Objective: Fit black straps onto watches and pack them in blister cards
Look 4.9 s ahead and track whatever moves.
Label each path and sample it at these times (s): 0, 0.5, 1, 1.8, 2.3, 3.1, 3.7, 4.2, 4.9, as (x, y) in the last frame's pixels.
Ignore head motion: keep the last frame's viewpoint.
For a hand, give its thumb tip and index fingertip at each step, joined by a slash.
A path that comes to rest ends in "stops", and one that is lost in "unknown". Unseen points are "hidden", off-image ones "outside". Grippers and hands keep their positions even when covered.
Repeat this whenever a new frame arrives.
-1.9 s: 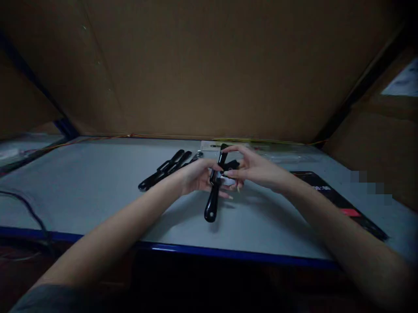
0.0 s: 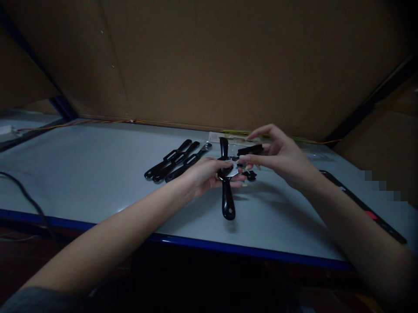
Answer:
small black cap plate: (250, 150) (232, 175) (224, 168) (226, 168) hidden hidden hidden hidden hidden
left hand: (234, 165)/(240, 165) (238, 170)/(248, 177) (231, 164)/(237, 165) (230, 174)/(237, 168) (231, 177)/(236, 167) (237, 180)/(237, 170) stops
right hand: (243, 160)/(244, 138) (229, 177)/(228, 154) (249, 156)/(254, 156) (245, 169)/(247, 166) (237, 166)/(229, 166) (230, 171)/(228, 169) (228, 166)/(230, 170) (230, 165)/(228, 167) (233, 169)/(238, 177)

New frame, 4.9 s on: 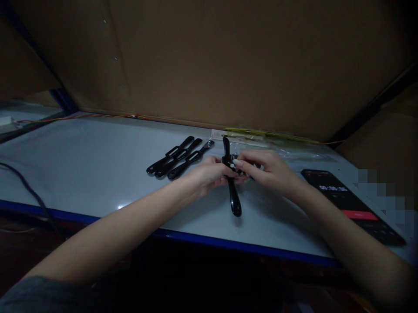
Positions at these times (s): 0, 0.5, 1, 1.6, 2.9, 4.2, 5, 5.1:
right hand: (236, 166)/(241, 175) (234, 168)/(236, 165) (234, 164)/(244, 171) (234, 167)/(246, 173) (236, 163)/(245, 169) (234, 166)/(243, 170) (242, 157)/(243, 171) (242, 158)/(239, 172)

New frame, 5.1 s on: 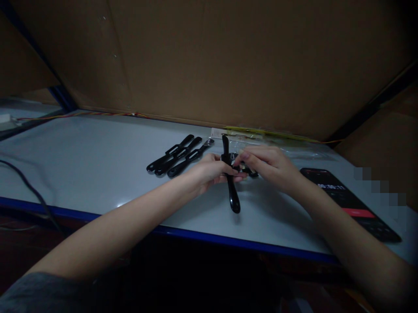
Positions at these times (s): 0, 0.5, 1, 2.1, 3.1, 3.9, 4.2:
left hand: (240, 174)/(240, 165) (239, 174)/(242, 165) (238, 174)/(242, 166) (238, 173)/(240, 163) (241, 178)/(237, 161) (239, 177)/(234, 159) (240, 178)/(232, 158)
right hand: (241, 156)/(238, 170) (240, 157)/(239, 169) (238, 157)/(241, 169) (237, 159)/(238, 167) (236, 167)/(244, 171) (237, 168)/(243, 172) (234, 164)/(241, 172)

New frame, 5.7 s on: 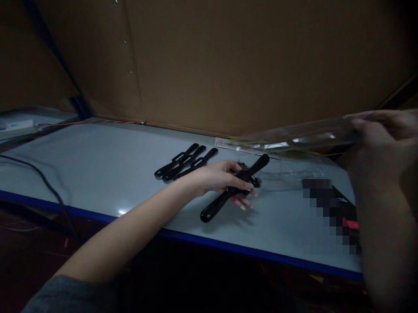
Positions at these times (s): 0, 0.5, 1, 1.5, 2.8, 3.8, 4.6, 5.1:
black two-handled tool body: (236, 185) (238, 203) (227, 191) (225, 191) (229, 192) (233, 165) (222, 170) (222, 170)
clear plastic blister shell: hidden (258, 159) (222, 202) (221, 200) (226, 201) (233, 168) (221, 173) (221, 174)
left hand: (258, 189)/(252, 182) (267, 218)/(259, 200) (243, 203)/(234, 188) (237, 201)/(233, 185) (239, 170)/(236, 189) (228, 155)/(232, 160) (228, 160)/(225, 159) (220, 161)/(221, 162)

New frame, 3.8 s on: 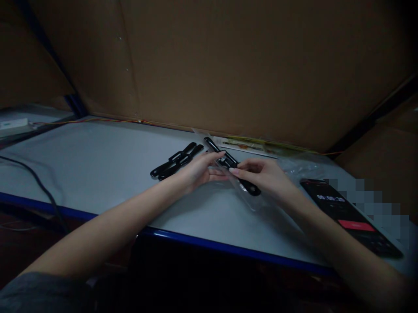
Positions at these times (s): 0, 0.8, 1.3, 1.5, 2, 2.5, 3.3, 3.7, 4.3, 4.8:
black two-handled tool body: (231, 164) (219, 170) (219, 170) (219, 170) (217, 164) (216, 161) (211, 158) (212, 160) (220, 157) (214, 160)
clear plastic blister shell: (229, 168) (218, 173) (218, 174) (218, 176) (216, 169) (215, 165) (212, 163) (211, 164) (220, 164) (212, 165)
left hand: (225, 154)/(229, 159) (225, 160)/(222, 158) (217, 160)/(218, 162) (217, 161)/(219, 162) (213, 162)/(214, 154) (214, 151)/(214, 153) (208, 153)/(210, 150) (208, 151)/(210, 149) (211, 156)/(213, 154) (214, 154)/(212, 152)
right hand: (231, 171)/(236, 174) (223, 178)/(221, 176) (254, 157)/(252, 157) (251, 161)/(249, 159) (231, 190)/(240, 187) (238, 179)/(237, 180) (232, 184)/(226, 178) (230, 188)/(222, 167) (244, 164)/(239, 155) (235, 175)/(228, 170)

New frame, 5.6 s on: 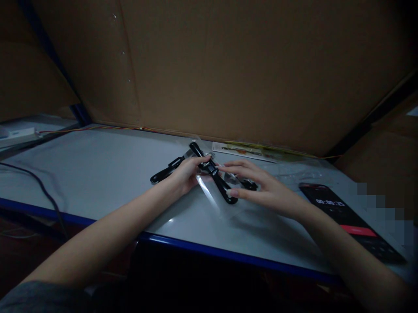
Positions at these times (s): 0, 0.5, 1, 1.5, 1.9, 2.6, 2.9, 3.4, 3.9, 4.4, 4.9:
black two-handled tool body: (212, 170) (215, 176) (216, 180) (214, 176) (215, 177) (215, 181) stops
clear plastic blister shell: (212, 177) (214, 183) (216, 186) (213, 181) (214, 183) (214, 186) stops
left hand: (213, 158)/(214, 160) (217, 164)/(218, 167) (222, 170)/(221, 168) (218, 167)/(217, 165) (218, 167)/(216, 166) (221, 170)/(220, 171) stops
right hand: (231, 193)/(219, 172) (269, 179)/(263, 169) (273, 163)/(265, 153) (251, 183)/(248, 175) (270, 167)/(262, 156) (268, 150)/(262, 148) (260, 146)/(259, 146) (259, 141)/(258, 143) (260, 138)/(259, 135) (261, 140)/(253, 138) (259, 139)/(248, 139)

